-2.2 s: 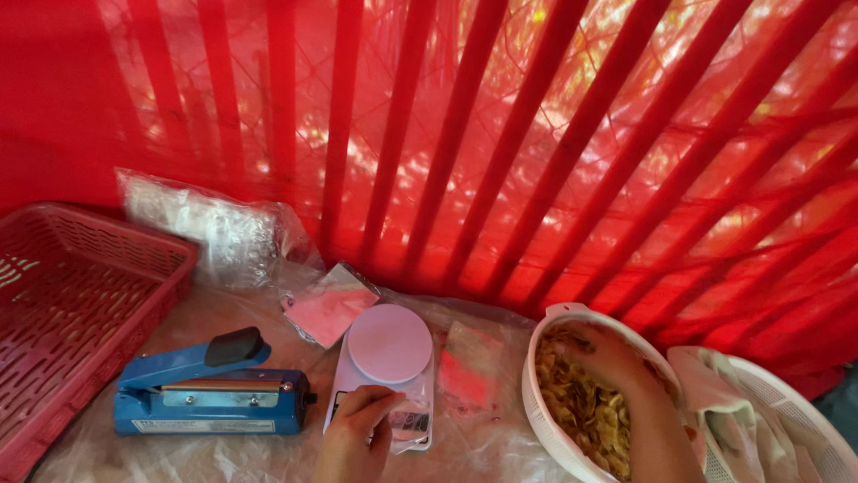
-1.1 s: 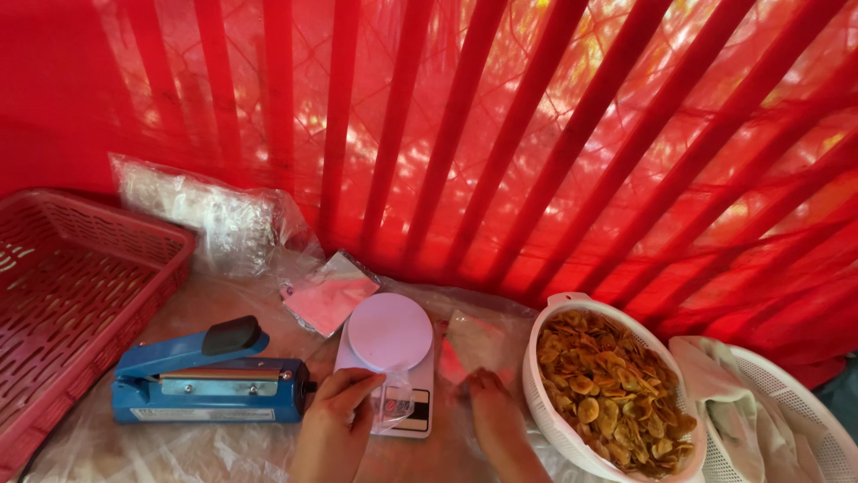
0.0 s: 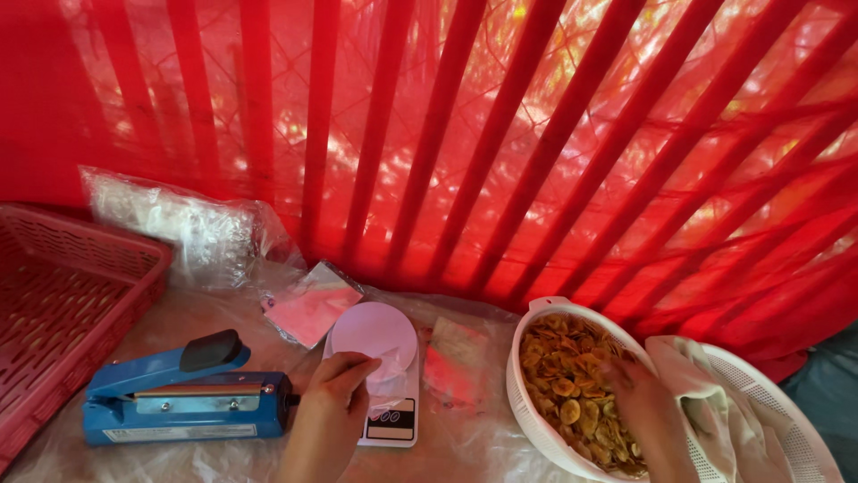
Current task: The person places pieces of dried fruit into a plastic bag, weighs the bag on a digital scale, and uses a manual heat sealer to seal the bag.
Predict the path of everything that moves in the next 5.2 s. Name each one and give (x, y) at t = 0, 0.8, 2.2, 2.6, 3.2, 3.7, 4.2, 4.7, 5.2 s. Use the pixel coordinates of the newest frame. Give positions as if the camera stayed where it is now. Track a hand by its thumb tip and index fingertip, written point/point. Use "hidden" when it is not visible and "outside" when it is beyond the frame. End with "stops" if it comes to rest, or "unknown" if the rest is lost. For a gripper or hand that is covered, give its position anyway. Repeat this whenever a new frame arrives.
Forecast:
small clear plastic bag: (387, 380) (448, 342) (424, 318) (427, 318) (430, 328) (404, 318) (449, 334) (439, 318) (435, 319)
handful of dried fruit chips: hidden (624, 342) (429, 308) (433, 313) hidden hidden hidden hidden hidden
left hand: (364, 387)/(375, 362) (431, 333)/(445, 318) (424, 323)/(429, 303) (426, 320)/(425, 293) (423, 324)/(426, 294) (409, 323)/(419, 296) (447, 331)/(453, 300) (441, 316)/(448, 297) (433, 321)/(438, 298)
right hand: (603, 365)/(612, 358) (618, 344)/(617, 329) (431, 317)/(436, 311) (432, 307)/(429, 299) (446, 316)/(440, 307) (623, 397)/(628, 376) (489, 321)/(487, 299) (587, 397)/(608, 353) (618, 389)/(622, 368)

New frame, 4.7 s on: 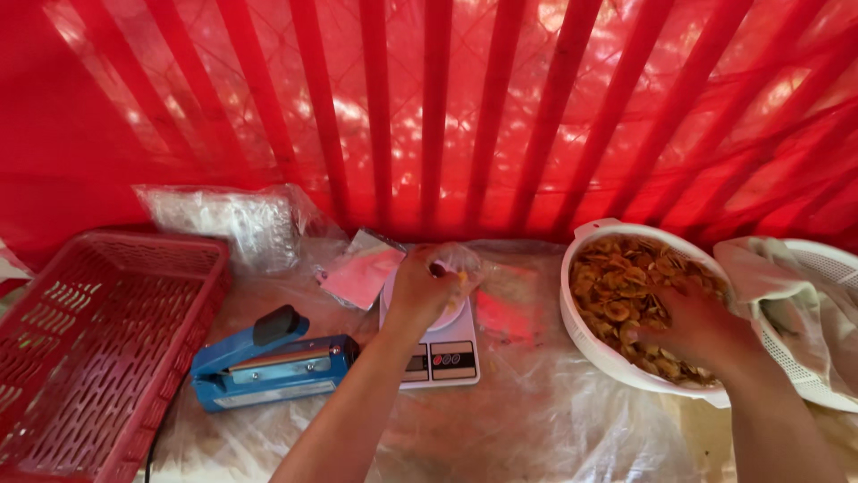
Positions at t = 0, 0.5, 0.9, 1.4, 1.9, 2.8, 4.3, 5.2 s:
small clear plastic bag: (459, 275) (455, 277) (473, 277) (479, 283) (467, 281) (477, 287) (424, 277) (413, 284)
handful of dried fruit chips: hidden (675, 310) (567, 257) (489, 276) hidden hidden hidden hidden
left hand: (460, 272)/(465, 253) (454, 279)/(456, 255) (476, 278)/(473, 249) (477, 285)/(474, 255) (465, 275)/(471, 262) (472, 291)/(470, 259) (410, 266)/(426, 253) (397, 271)/(421, 262)
right hand: (629, 331)/(649, 283) (664, 318)/(668, 296) (554, 260)/(553, 242) (499, 266)/(493, 243) (603, 296)/(624, 263) (493, 280)/(492, 255) (434, 398)/(430, 363) (641, 331)/(655, 298)

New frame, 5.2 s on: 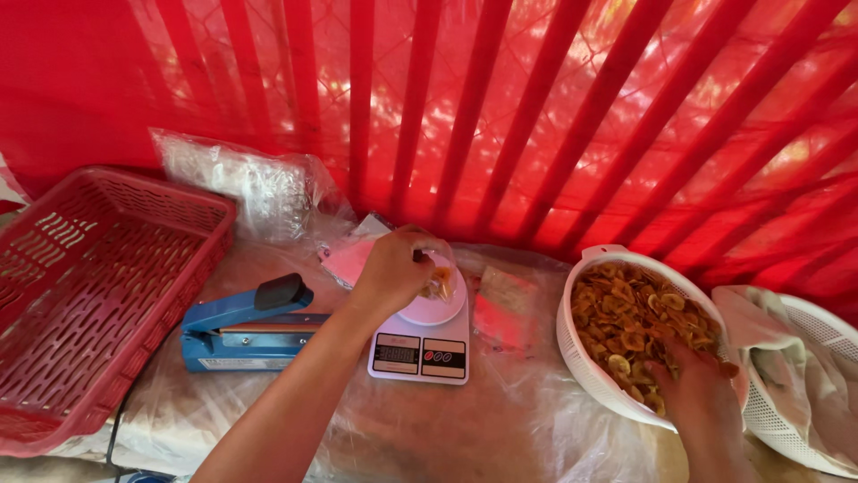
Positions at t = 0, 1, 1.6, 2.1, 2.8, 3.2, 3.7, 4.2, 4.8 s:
small clear plastic bag: (437, 279) (440, 288) (452, 298) (462, 300) (454, 274) (432, 285) (424, 288) stops
left hand: (423, 264)/(447, 258) (434, 267)/(450, 256) (448, 282)/(465, 269) (466, 283)/(473, 260) (444, 265)/(429, 262) (421, 303)/(437, 290) (386, 295)/(403, 281) (394, 313)/(413, 302) (404, 330)/(418, 300)
right hand: (650, 362)/(668, 332) (653, 342)/(654, 323) (656, 307)/(658, 294) (496, 285)/(490, 262) (478, 289)/(466, 264) (470, 324)/(446, 301) (523, 338)/(528, 337) (477, 336)/(473, 321) (422, 311)/(436, 293)

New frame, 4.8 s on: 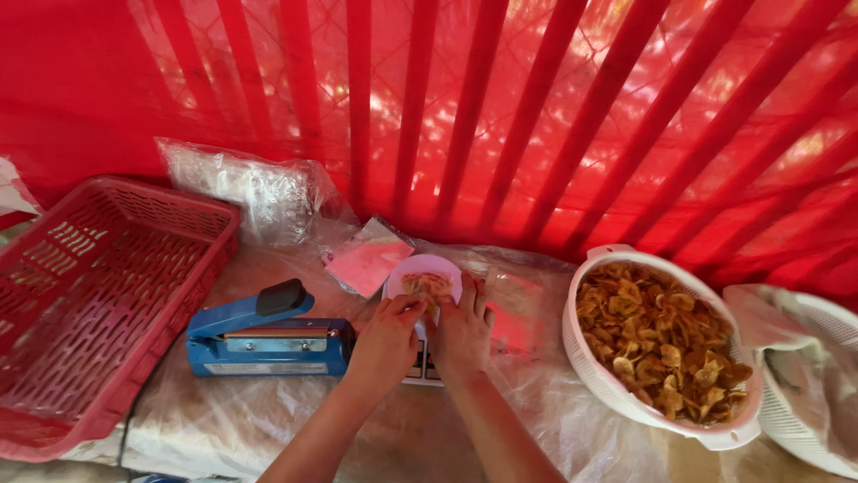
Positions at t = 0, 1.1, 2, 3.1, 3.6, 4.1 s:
small clear plastic bag: (425, 291) (433, 287) (433, 300) (480, 329) (484, 286) (479, 308)
left hand: (410, 332)/(424, 302) (413, 315)/(427, 294) (392, 302)/(403, 292) (467, 327)/(456, 310) (447, 290)/(434, 247) (467, 282)/(475, 289)
right hand: (428, 313)/(442, 295) (491, 306)/(494, 298) (584, 317)/(593, 312) (498, 321)/(512, 317) (503, 286)/(507, 243) (511, 290)/(519, 263)

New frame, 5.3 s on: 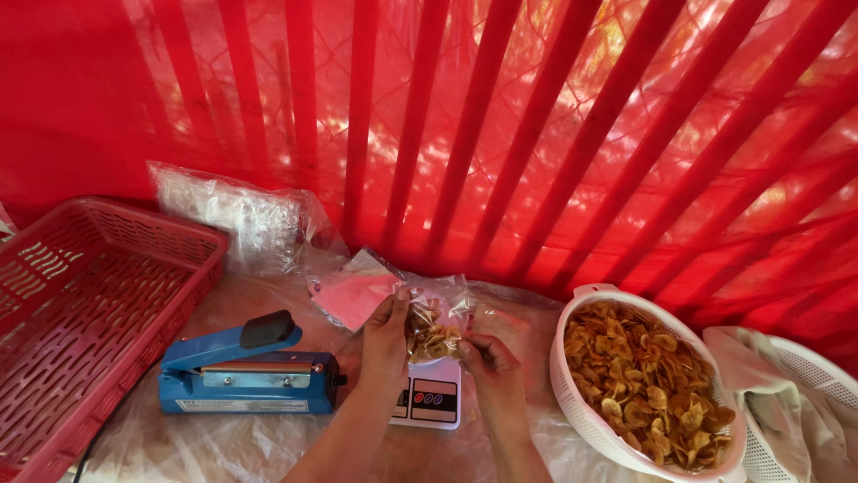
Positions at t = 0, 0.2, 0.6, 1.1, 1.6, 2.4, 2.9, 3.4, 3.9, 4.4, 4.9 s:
small clear plastic bag: (433, 329) (433, 332) (444, 335) (441, 344) (424, 354) (263, 387) (242, 392) (264, 377) (259, 381) (284, 372) (387, 358)
left hand: (402, 293)/(420, 295) (398, 296)/(417, 296) (424, 302)/(437, 307) (425, 314)/(431, 319) (404, 316)/(412, 321) (238, 406)/(254, 386) (242, 390)/(231, 373) (256, 381)/(250, 366) (243, 389)/(240, 377) (268, 374)/(264, 362) (361, 352)/(369, 338)
right hand: (466, 344)/(461, 340) (464, 349)/(459, 349) (471, 315)/(463, 307) (471, 324)/(461, 318) (454, 328)/(440, 325) (282, 367)/(262, 346) (282, 397)/(248, 392) (294, 380)/(281, 361) (292, 385)/(278, 370) (314, 353)/(307, 339) (425, 334)/(415, 323)

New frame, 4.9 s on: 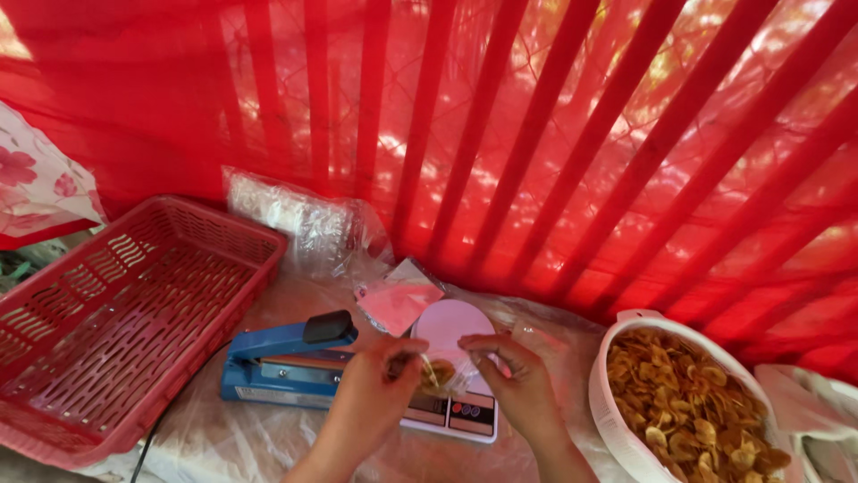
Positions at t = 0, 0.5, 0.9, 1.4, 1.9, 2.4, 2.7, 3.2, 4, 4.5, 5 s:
small clear plastic bag: (441, 369) (479, 364) (454, 368) (423, 381) (320, 385) (304, 388) (311, 383) (313, 384) (292, 388) (298, 386) (310, 386)
left hand: (418, 360)/(425, 348) (453, 353)/(427, 310) (437, 342)/(439, 348) (394, 349)/(404, 351) (290, 399)/(302, 389) (292, 376)/(306, 383) (285, 380)/(303, 382) (290, 379)/(307, 377) (280, 388)/(266, 377) (303, 388)/(283, 375) (304, 386)/(285, 377)
right hand: (477, 349)/(469, 338) (501, 338)/(493, 334) (491, 362)/(482, 347) (464, 351)/(449, 345) (342, 352)/(333, 337) (331, 403)/(306, 388) (346, 401)/(330, 384) (342, 364)/(331, 345) (333, 403)/(309, 366) (335, 397)/(319, 362) (341, 362)/(333, 331)

